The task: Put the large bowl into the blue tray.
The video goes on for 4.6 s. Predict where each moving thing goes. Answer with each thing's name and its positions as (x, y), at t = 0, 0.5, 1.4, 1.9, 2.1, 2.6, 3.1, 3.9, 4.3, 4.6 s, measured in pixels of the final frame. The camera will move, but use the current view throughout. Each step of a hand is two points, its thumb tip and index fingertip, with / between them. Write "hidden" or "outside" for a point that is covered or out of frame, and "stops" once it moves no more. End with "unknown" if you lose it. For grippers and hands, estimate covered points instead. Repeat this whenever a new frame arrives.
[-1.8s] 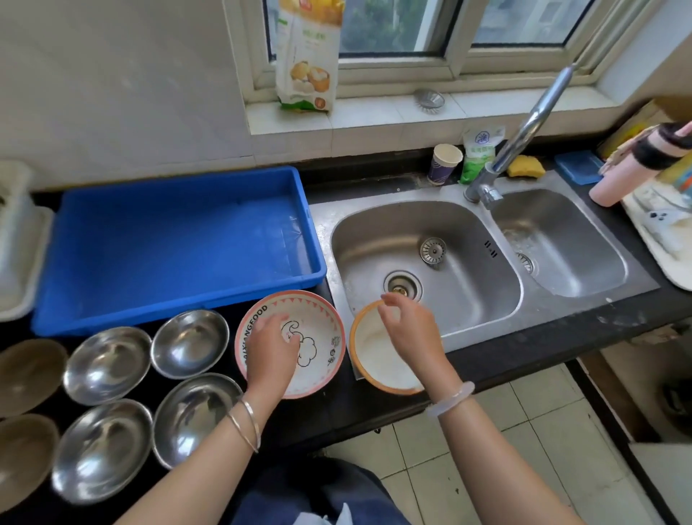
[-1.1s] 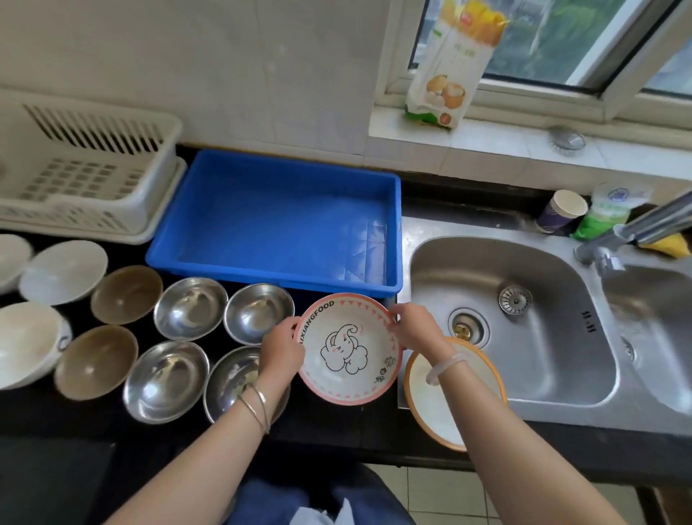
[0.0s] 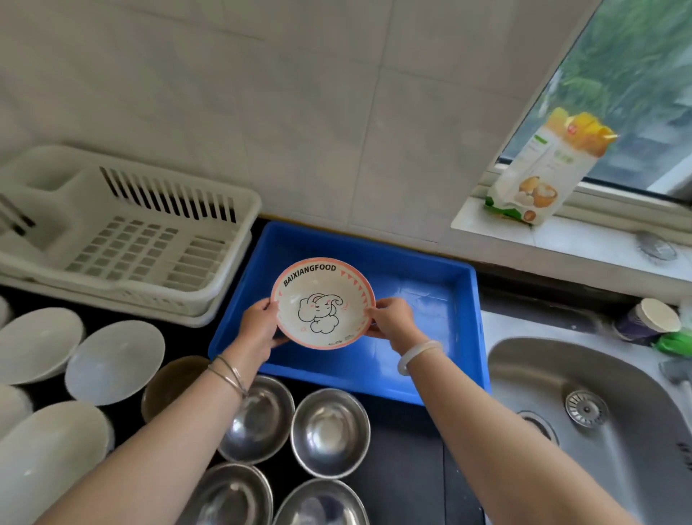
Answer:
large pink-rimmed cartoon bowl: (322, 303) (311, 298) (301, 273) (302, 308) stops
large orange-rimmed bowl: outside outside outside outside outside outside outside (380, 336) (314, 267) (301, 266)
left hand: (277, 302)/(286, 298) (271, 298)/(278, 294) (272, 295)/(274, 290) (280, 308)/(281, 308) (332, 332)/(334, 318) (522, 511)/(509, 476) outside/(516, 495) (331, 341)/(329, 323) (278, 280)/(274, 268) (270, 281)/(270, 271)
right hand: (370, 316)/(362, 316) (352, 306)/(349, 305) (332, 294)/(333, 292) (349, 302)/(341, 303) (383, 333)/(374, 335) outside/(580, 500) outside (423, 336)/(413, 332) (358, 269)/(352, 264) (346, 268)/(339, 270)

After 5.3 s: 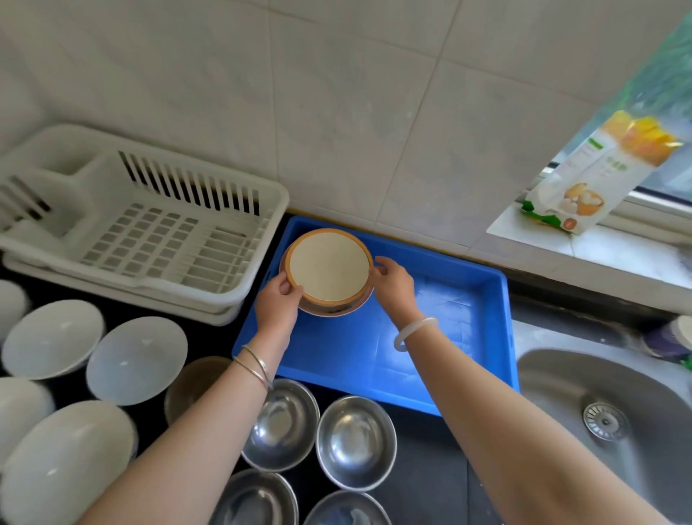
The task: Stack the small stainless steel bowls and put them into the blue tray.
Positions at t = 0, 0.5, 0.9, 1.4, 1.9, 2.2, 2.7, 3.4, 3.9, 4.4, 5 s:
small stainless steel bowl: (356, 443) (356, 443) (358, 444) (396, 461) (395, 496) (391, 493) (397, 458) (417, 337) (415, 308) (414, 282) (417, 290)
small stainless steel bowl: (347, 511) (347, 511) (347, 511) (367, 518) (368, 523) outside (392, 502) (412, 369) (410, 341) (409, 311) (416, 311)
left hand: (300, 286)/(291, 271) (317, 461)/(315, 454) (313, 507)/(328, 488) (343, 482)/(340, 473) (342, 469)/(340, 450) (341, 471)/(338, 454) (352, 438)/(351, 423) (386, 334)/(386, 324) (385, 312)/(388, 310) (389, 292)/(388, 288) (383, 313)/(375, 307)
right hand: (374, 266)/(371, 261) (399, 412)/(398, 426) (391, 440)/(381, 442) (433, 449)/(427, 462) (425, 474)/(428, 482) (419, 471)/(428, 471) (428, 440)/(423, 440) (446, 327)/(437, 331) (445, 310)/(433, 313) (441, 292)/(430, 293) (448, 316)/(435, 320)

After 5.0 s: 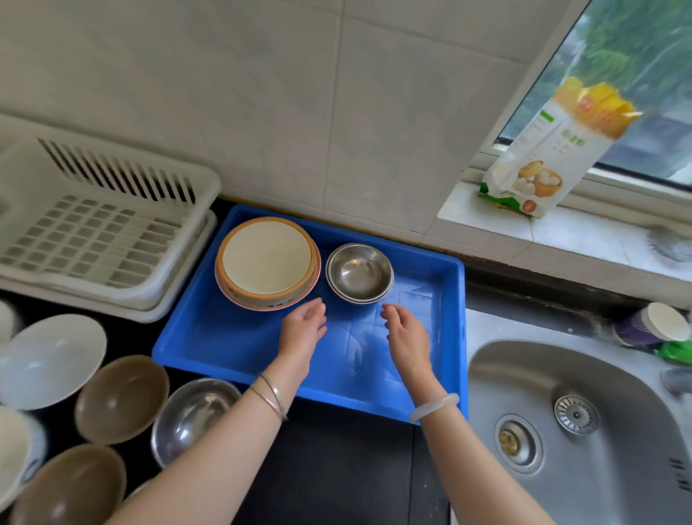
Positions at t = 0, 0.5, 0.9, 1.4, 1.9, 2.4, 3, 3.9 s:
small stainless steel bowl: (192, 418) (192, 418) (202, 426) (181, 500) (183, 520) (195, 488) (325, 314) (362, 266)
small stainless steel bowl: outside outside outside outside outside outside (330, 352) (365, 294)
left hand: (321, 306)/(318, 300) (191, 463)/(189, 443) outside outside outside (134, 512)/(138, 488) (283, 312)/(289, 311) (346, 271)/(327, 268)
right hand: (390, 308)/(378, 312) (270, 411)/(269, 421) (241, 424)/(234, 443) (231, 474)/(229, 498) (227, 494)/(227, 496) (234, 470)/(231, 455) (362, 312)/(360, 312) (389, 272)/(382, 276)

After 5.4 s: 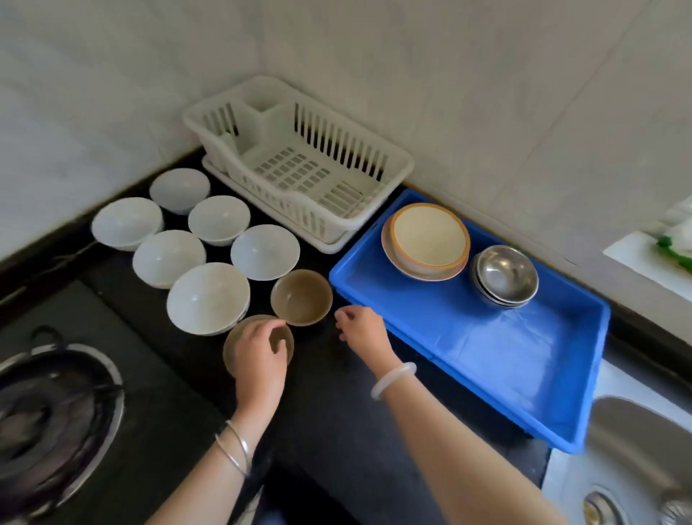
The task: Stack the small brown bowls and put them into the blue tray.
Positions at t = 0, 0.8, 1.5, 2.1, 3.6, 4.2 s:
small brown bowl: (301, 298) (283, 311) (262, 348) (351, 299) (555, 313) (556, 312)
small brown bowl: (251, 342) (261, 354) (267, 380) (351, 335) (540, 335) (541, 328)
left hand: (279, 340)/(280, 320) (233, 360)/(232, 347) (229, 362)/(226, 350) (317, 297)/(322, 291) (541, 320)/(538, 306) (536, 326)/(523, 310)
right hand: (339, 312)/(335, 320) (314, 315)/(305, 320) (289, 344)/(297, 333) (378, 309)/(373, 298) (566, 337)/(559, 330) (566, 338)/(554, 338)

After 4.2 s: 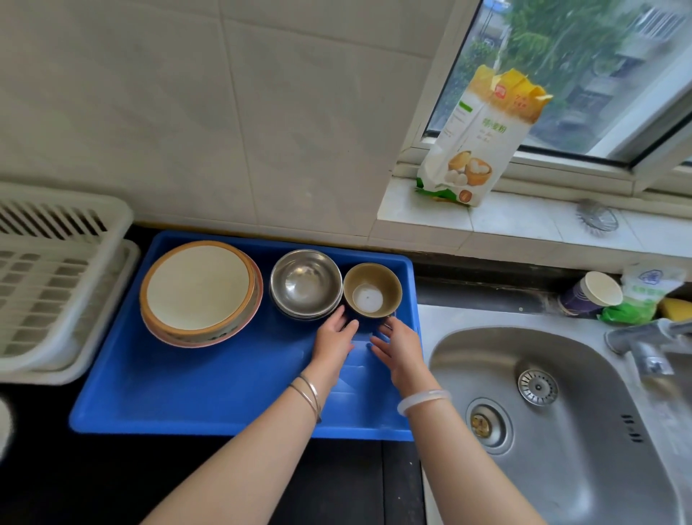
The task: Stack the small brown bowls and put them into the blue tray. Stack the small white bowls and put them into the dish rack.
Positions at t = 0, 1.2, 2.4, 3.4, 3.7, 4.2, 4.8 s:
left hand: (355, 323)/(343, 307) outside outside outside outside outside outside
right hand: (385, 318)/(379, 319) outside outside outside outside outside outside

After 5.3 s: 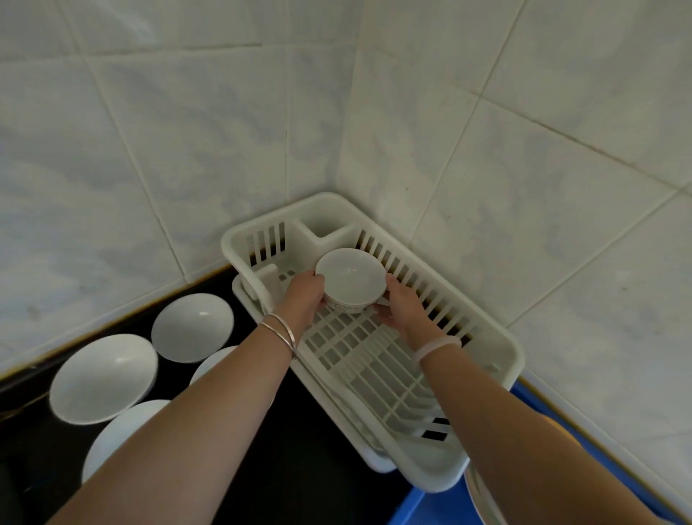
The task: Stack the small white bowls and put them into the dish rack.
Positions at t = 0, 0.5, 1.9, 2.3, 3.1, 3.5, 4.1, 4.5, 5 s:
small white bowl: (213, 364) (213, 364) (168, 416) (145, 450) (165, 438) (291, 331) (418, 329) (423, 339) (425, 341)
small white bowl: (119, 433) (119, 433) (141, 476) (151, 501) (161, 500) (290, 389) (417, 369) (420, 377) (421, 378)
left hand: (321, 282)/(327, 274) (285, 291)/(293, 290) (70, 478)/(94, 457) (84, 475)/(93, 455) (93, 465)/(104, 438) (229, 342)/(236, 323) (387, 332)/(388, 320) (393, 343)/(397, 334) (395, 342)/(398, 331)
right hand: (386, 273)/(374, 284) (352, 283)/(336, 292) (204, 421)/(197, 430) (186, 442)/(176, 455) (190, 406)/(189, 417) (341, 297)/(323, 324) (445, 293)/(436, 318) (445, 307)/(448, 323) (446, 324)/(449, 333)

